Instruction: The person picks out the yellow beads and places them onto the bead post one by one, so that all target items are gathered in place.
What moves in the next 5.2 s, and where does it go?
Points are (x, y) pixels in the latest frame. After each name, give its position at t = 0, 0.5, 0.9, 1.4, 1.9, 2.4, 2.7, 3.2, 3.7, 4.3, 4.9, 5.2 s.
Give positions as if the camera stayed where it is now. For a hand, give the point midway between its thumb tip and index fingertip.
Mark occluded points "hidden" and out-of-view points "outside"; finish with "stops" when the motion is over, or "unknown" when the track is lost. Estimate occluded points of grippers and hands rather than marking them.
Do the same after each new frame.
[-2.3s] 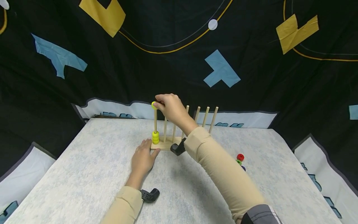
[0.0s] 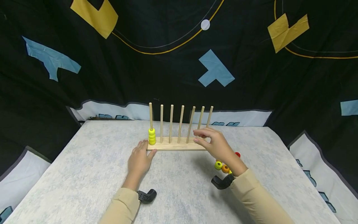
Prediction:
yellow bead: hidden (227, 159) (227, 159) (226, 159) (226, 159) (227, 157) (227, 157) (224, 153) (212, 150) (185, 150) (176, 125) (173, 111)
right hand: (189, 137) (210, 136) (218, 146) (222, 156) (222, 156) (222, 155) (220, 156) (218, 153) (205, 151) (180, 150) (170, 125) (168, 112)

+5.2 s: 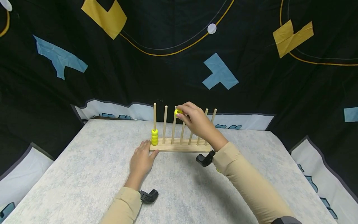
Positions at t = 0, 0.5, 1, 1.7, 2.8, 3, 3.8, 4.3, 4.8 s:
yellow bead: (178, 113) (170, 101) (158, 101) (155, 106) (155, 128) stops
right hand: (172, 113) (164, 100) (153, 100) (150, 104) (153, 117) (156, 123) (185, 141) (213, 140) (226, 156)

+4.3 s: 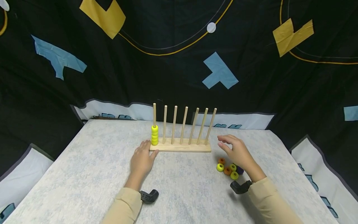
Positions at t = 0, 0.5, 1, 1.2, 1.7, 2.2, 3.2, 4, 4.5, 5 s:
yellow bead: (233, 167) (233, 167) (233, 167) (232, 166) (231, 164) (230, 158) (198, 148) (183, 128) (180, 105) (167, 100)
right hand: (213, 140) (226, 156) (226, 164) (226, 163) (225, 162) (223, 157) (191, 148) (176, 128) (173, 105) (161, 100)

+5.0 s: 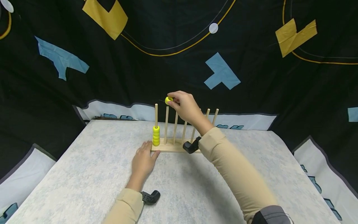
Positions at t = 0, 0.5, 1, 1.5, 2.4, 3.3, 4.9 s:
yellow bead: (169, 100) (158, 103) (156, 102) (156, 105) (157, 125) stops
right hand: (163, 100) (154, 102) (151, 102) (152, 104) (158, 113) (172, 140) (224, 168)

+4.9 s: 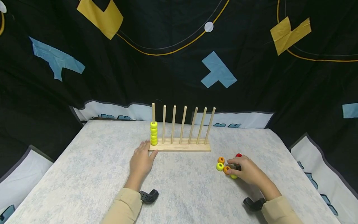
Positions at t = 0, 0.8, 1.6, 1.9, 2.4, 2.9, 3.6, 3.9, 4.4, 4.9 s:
yellow bead: (233, 176) (235, 170) (219, 158) (206, 154) (188, 146) (178, 134) (186, 109) (183, 105) (172, 102) (159, 102)
right hand: (221, 166) (225, 169) (210, 157) (198, 154) (180, 146) (172, 135) (179, 109) (176, 103) (165, 102) (153, 103)

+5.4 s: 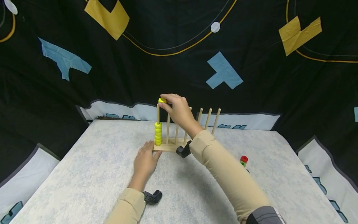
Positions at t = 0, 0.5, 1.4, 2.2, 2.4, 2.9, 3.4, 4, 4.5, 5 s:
yellow bead: (162, 101) (158, 102) (158, 120) stops
right hand: (155, 101) (152, 102) (154, 102) (180, 102) (190, 108) (211, 125) (208, 148) (216, 165) (217, 168) (212, 165)

